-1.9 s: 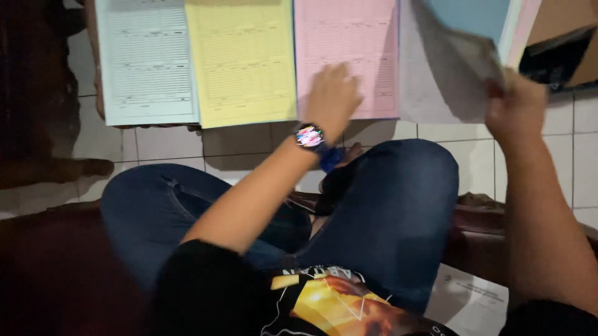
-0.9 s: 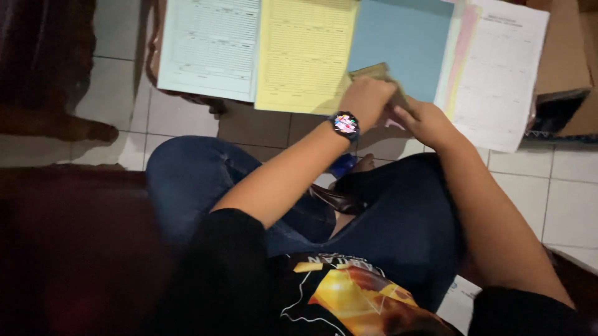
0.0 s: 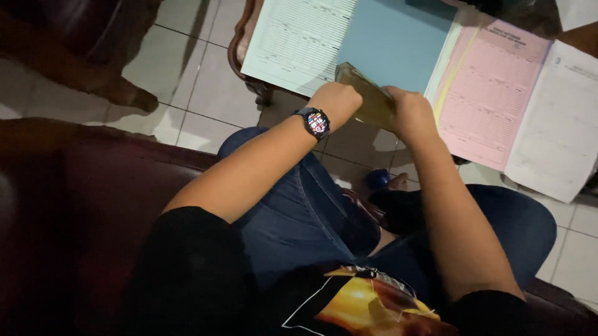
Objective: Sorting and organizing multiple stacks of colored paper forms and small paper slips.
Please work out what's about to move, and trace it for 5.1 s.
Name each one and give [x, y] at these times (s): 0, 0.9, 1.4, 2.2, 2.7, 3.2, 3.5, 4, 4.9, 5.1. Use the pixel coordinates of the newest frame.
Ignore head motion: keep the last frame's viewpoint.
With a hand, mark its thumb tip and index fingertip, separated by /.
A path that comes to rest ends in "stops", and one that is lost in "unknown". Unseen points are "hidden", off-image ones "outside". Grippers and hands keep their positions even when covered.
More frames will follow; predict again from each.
bundle of colored forms with blue cover: [397, 56] [397, 60] [394, 64] stops
left hand: [344, 107]/[342, 113] [346, 107]/[347, 108] [345, 103]/[344, 111] [339, 108]/[341, 111] [344, 101]/[340, 106] [336, 111]/[334, 109] [336, 100]/[336, 104] [327, 96]/[339, 102] [362, 98]/[345, 104] [360, 98]/[355, 97]
right hand: [396, 111]/[384, 92] [394, 110]/[386, 102] [390, 115]/[384, 101] [393, 111]/[385, 103] [391, 104]/[394, 112] [393, 106]/[399, 113] [391, 106]/[400, 113] [393, 105]/[392, 111] stops

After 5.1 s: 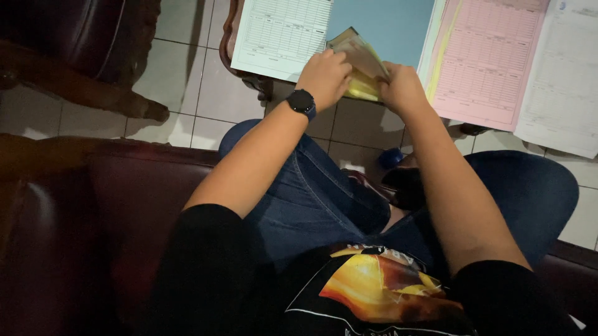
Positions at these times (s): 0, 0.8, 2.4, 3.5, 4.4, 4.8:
bundle of colored forms with blue cover: [383, 39] [391, 28] hidden [490, 44] [492, 47] [486, 54]
left hand: [350, 76]/[345, 76] [278, 29]/[282, 27] [526, 133]/[534, 128] [433, 113]/[432, 105] [440, 98]/[440, 103] [442, 105]/[440, 102]
right hand: [385, 82]/[385, 85] [417, 78]/[400, 62] unknown

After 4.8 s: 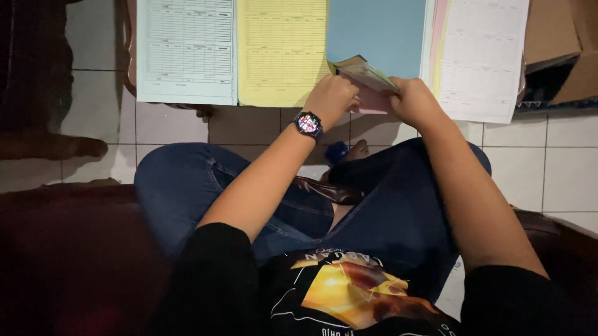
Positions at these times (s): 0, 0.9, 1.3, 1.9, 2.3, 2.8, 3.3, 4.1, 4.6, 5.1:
bundle of colored forms with blue cover: [379, 47] [362, 23] [287, 41] [278, 40] [230, 2] [190, 42] [183, 34] [182, 41] [196, 11] hidden
left hand: [353, 101]/[350, 99] [261, 94]/[256, 94] [257, 98]/[245, 100] [248, 81]/[248, 89] [181, 101]/[170, 80] [151, 93]/[148, 96] [144, 74]/[133, 77] [131, 64]/[131, 56] [119, 26]/[121, 13] [447, 115]/[455, 109]
right hand: [392, 97]/[384, 88] [380, 70]/[362, 44] [298, 95]/[279, 77] [286, 100]/[277, 77] [246, 32]/outside [207, 85]/[195, 78] [181, 85]/[178, 75] [176, 81]/[181, 73] [219, 23]/[224, 23] unknown

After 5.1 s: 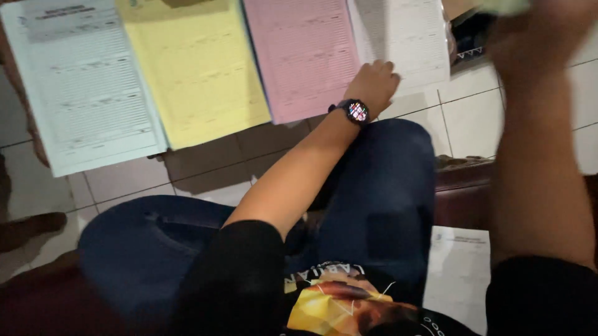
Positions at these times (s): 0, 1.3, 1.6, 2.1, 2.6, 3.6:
bundle of colored forms with blue cover: hidden [423, 6] [312, 35] [305, 32] [306, 35] [182, 64]
left hand: [382, 94]/[388, 86] [319, 106]/[306, 91] [295, 114]/[293, 117] [294, 111]/[291, 114] [306, 92]/[303, 93] [179, 128]/[174, 133]

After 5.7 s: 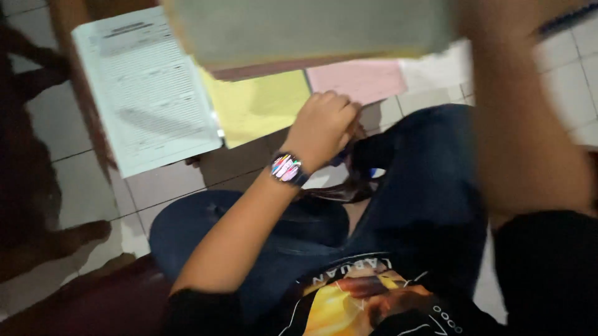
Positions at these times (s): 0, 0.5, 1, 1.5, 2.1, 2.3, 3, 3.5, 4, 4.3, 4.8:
bundle of colored forms with blue cover: hidden [461, 18] [455, 29] outside [358, 33] [357, 32] [360, 36] [361, 36] [362, 39] [361, 36] [328, 20]
left hand: [356, 122]/[356, 113] [419, 89]/[423, 89] [410, 93]/[423, 89] [339, 103]/[343, 89] [346, 113]/[338, 106] [347, 116]/[340, 107] [336, 113]/[332, 111] [341, 113]/[338, 106] [343, 110]/[342, 102] [356, 92]/[354, 94] [239, 120]/[244, 119]

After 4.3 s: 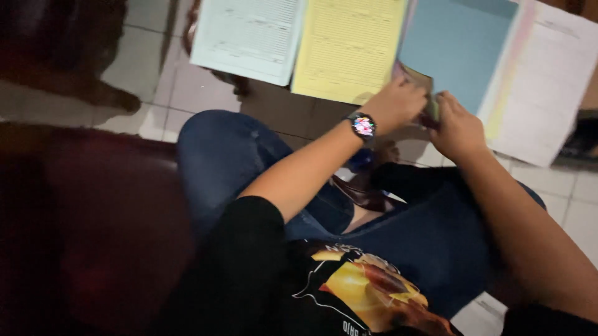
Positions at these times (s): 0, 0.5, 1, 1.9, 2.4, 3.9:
bundle of colored forms with blue cover: [458, 58] [442, 25] [345, 30] [340, 26] [373, 0] [597, 93]
left hand: [422, 105]/[420, 106] [306, 72]/[311, 75] [303, 83]/[298, 86] [300, 81]/[296, 88] [252, 51]/[239, 33] [495, 129]/[500, 129]
right hand: [429, 126]/[436, 97] [446, 69]/[449, 50] [348, 89]/[335, 70] [337, 91]/[328, 71] [368, 42]/[370, 54] outside

